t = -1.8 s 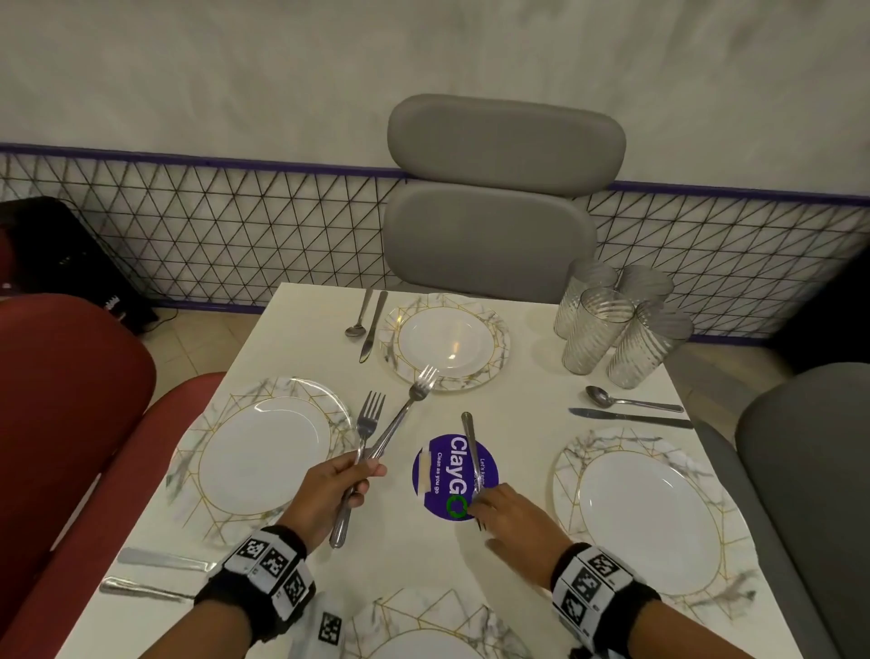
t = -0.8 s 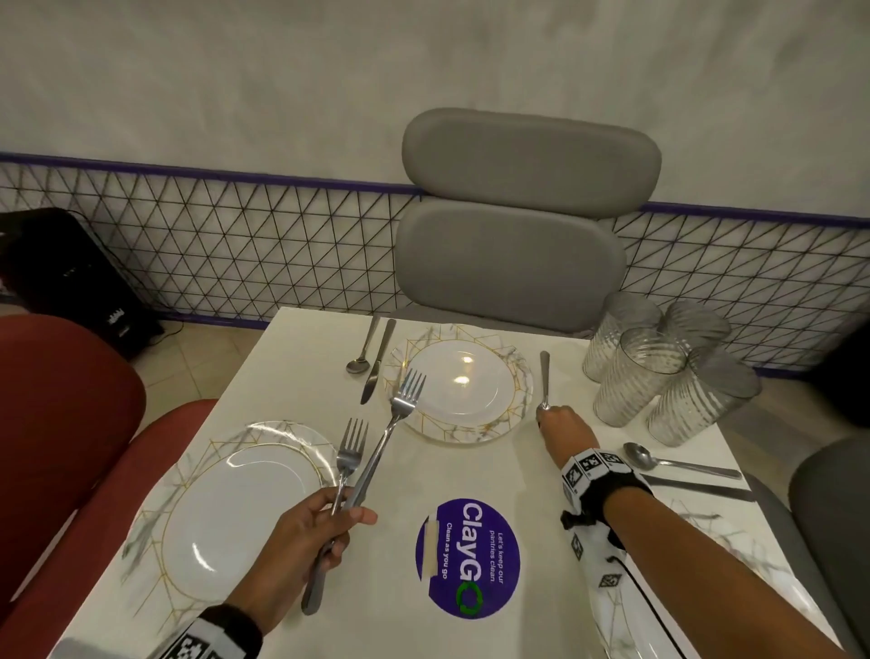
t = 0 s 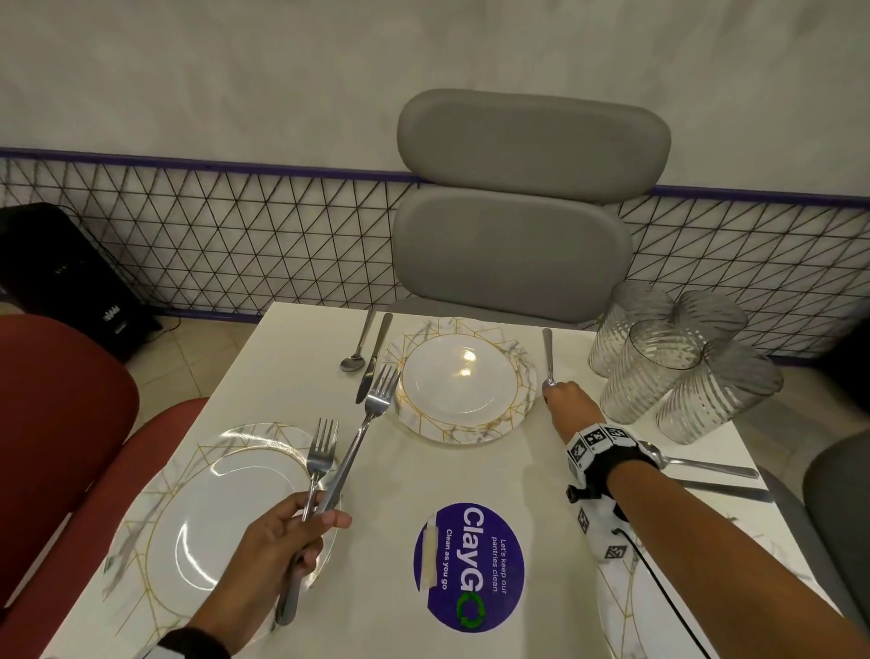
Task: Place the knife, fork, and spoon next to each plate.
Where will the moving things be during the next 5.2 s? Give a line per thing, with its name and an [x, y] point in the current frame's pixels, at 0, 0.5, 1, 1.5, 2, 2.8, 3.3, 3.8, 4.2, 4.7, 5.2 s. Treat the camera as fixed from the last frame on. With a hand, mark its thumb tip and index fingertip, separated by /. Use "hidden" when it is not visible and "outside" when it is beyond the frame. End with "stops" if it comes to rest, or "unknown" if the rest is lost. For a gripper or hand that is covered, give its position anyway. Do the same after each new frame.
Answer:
silver fork: [357, 440] [372, 447] [477, 485] [688, 625] outside outside outside outside stops
silver fork: [307, 516] [318, 522] [435, 561] outside outside outside outside outside stops
silver fork: [307, 516] [318, 522] [435, 561] outside outside outside outside outside stops
left hand: [342, 513]/[334, 504] [351, 524]/[343, 511] [479, 574]/[456, 564] outside outside outside outside outside outside outside outside
right hand: [564, 399]/[549, 391] [570, 402]/[551, 395] [478, 532]/[478, 538] outside outside outside outside outside outside outside outside

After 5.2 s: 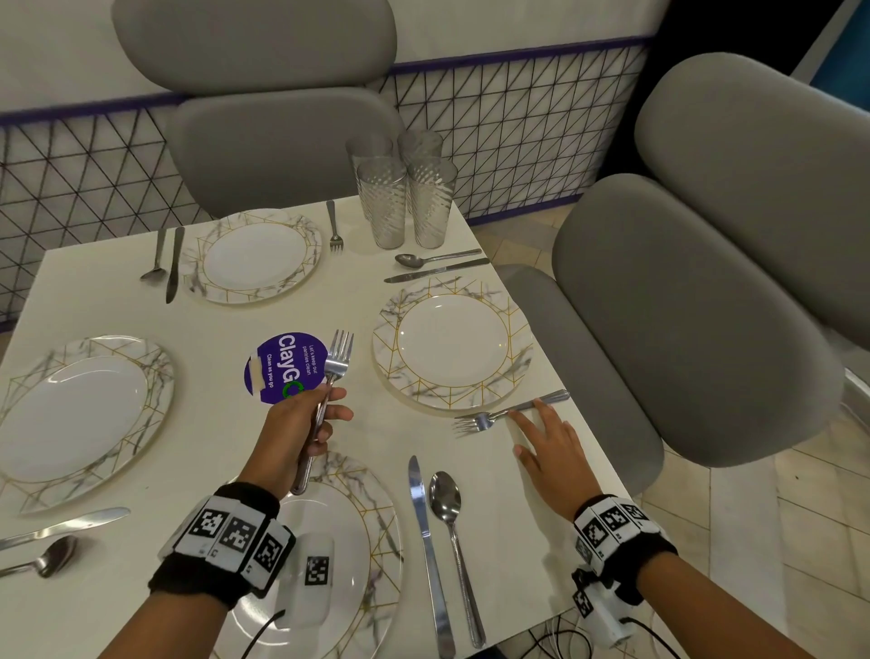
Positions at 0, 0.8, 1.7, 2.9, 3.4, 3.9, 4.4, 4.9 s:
silver fork: [322, 405] [310, 425] [169, 571] [203, 637] [199, 641] [197, 642] [183, 646] [183, 646]
silver fork: [322, 405] [299, 426] outside outside outside outside [103, 524] [82, 395]
left hand: [325, 384]/[345, 393] [314, 403]/[319, 409] [29, 627]/[27, 639] outside outside outside [107, 511]/[133, 506] [31, 432]/[42, 434]
right hand: [520, 441]/[514, 406] [477, 414]/[475, 374] [139, 509]/[149, 512] [150, 572]/[165, 553] [145, 575]/[160, 556] [140, 569]/[155, 553] [149, 445]/[161, 428] [169, 330]/[152, 336]

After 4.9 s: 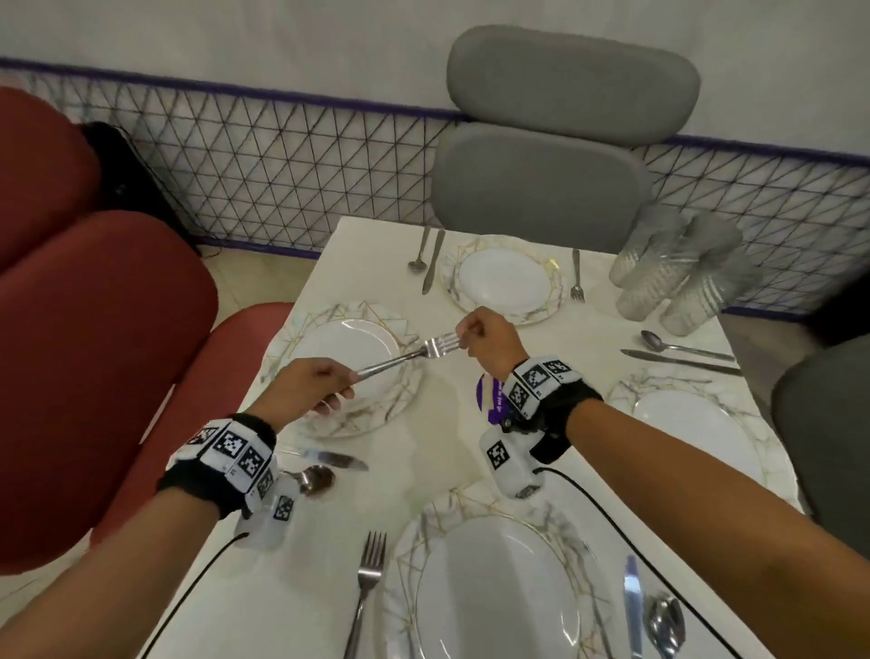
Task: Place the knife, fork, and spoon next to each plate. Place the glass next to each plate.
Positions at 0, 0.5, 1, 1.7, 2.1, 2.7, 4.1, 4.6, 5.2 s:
silver fork: [391, 363] [352, 290] stops
ribbed clear glass: [655, 280] [655, 280] [655, 280] [655, 280] [655, 280] [655, 280] [655, 280] [644, 278] [476, 352]
ribbed clear glass: [707, 295] [707, 295] [707, 295] [707, 295] [707, 295] [707, 295] [707, 295] [712, 297] [542, 304]
left hand: [351, 377]/[356, 381] [308, 298]/[308, 290] [311, 298]/[312, 279] [288, 313]/[309, 285] [286, 311]/[308, 287] [285, 307]/[299, 276] [675, 278]/[704, 241] [621, 294]/[634, 282] [460, 405]/[466, 383]
right hand: [465, 335]/[457, 336] [413, 287]/[401, 282] [408, 300]/[399, 296] [409, 311]/[393, 302] [407, 316]/[390, 305] [403, 312]/[390, 300] [741, 306]/[739, 273] [739, 303]/[738, 295] [569, 318]/[569, 309]

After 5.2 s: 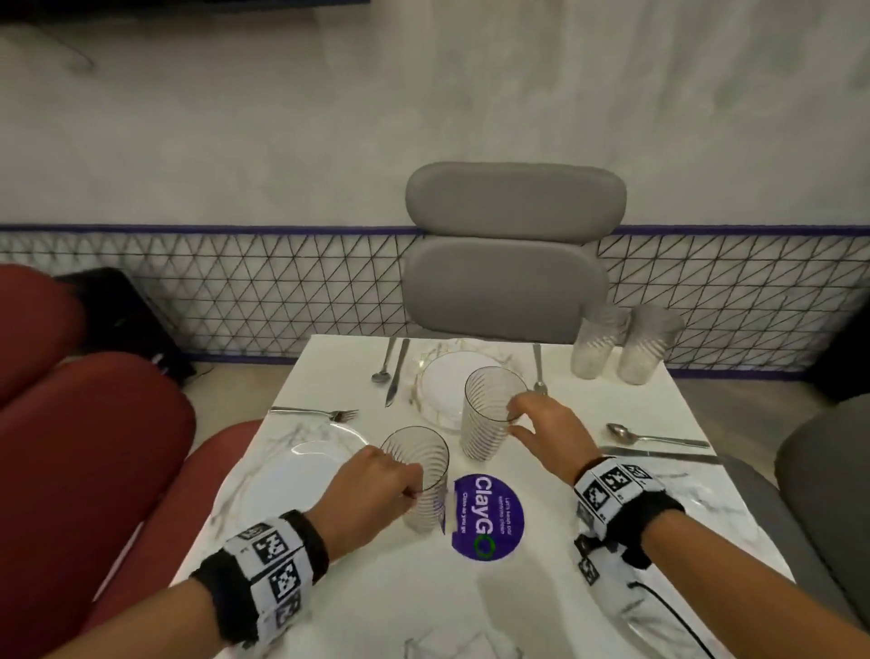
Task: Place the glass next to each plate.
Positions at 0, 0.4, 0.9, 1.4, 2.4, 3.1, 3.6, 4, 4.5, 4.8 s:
ribbed clear glass: [417, 477] [384, 545] [386, 556] [386, 556] [386, 556] [386, 556] [386, 556] [383, 544] stops
ribbed clear glass: [489, 413] [415, 439] stops
ribbed clear glass: [597, 341] [597, 341] [597, 341] [597, 341] [565, 340] [567, 552] [564, 568] [563, 568] [586, 591] [581, 586]
ribbed clear glass: [647, 345] [647, 345] [647, 345] [647, 345] [631, 344] [540, 445] stops
left hand: [401, 541]/[402, 517] [360, 610]/[361, 595] [431, 492]/[406, 490] [594, 369]/[583, 337] [561, 336]/[553, 328] [541, 553]/[541, 544] [422, 522]/[432, 441] [356, 608]/[345, 505] [390, 613]/[367, 525] [390, 601]/[371, 528]
right hand: [512, 429]/[511, 419] [429, 446]/[427, 439] [470, 433]/[463, 394] [655, 391]/[650, 348] [667, 356]/[654, 344] [571, 449]/[569, 440] [631, 500]/[609, 447] [550, 641]/[580, 519] outside/[591, 561] outside/[581, 563]

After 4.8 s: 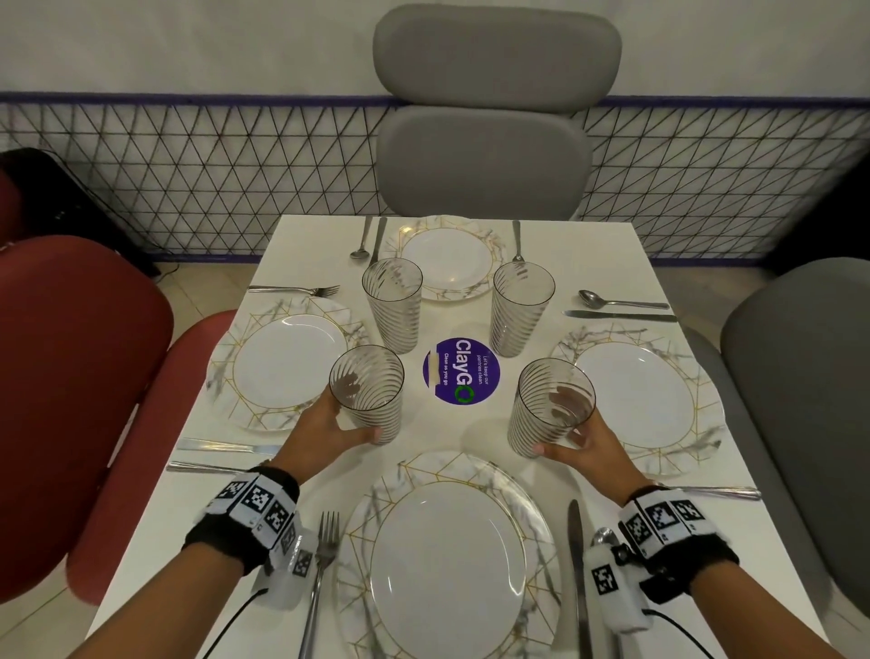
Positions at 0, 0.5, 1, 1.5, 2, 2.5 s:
ribbed clear glass: [519, 308] [519, 308] [519, 308] [517, 303] [533, 296] [533, 297]
left hand: [383, 431]/[362, 378] [371, 443]/[357, 381] [349, 324]/[317, 274] [395, 320]/[381, 276] [399, 309]/[377, 269] [400, 306]/[377, 265]
right hand: [532, 457]/[550, 393] [549, 461]/[561, 389] [567, 334]/[588, 277] [519, 331]/[533, 268] [533, 319]/[554, 263] [533, 320]/[553, 270]

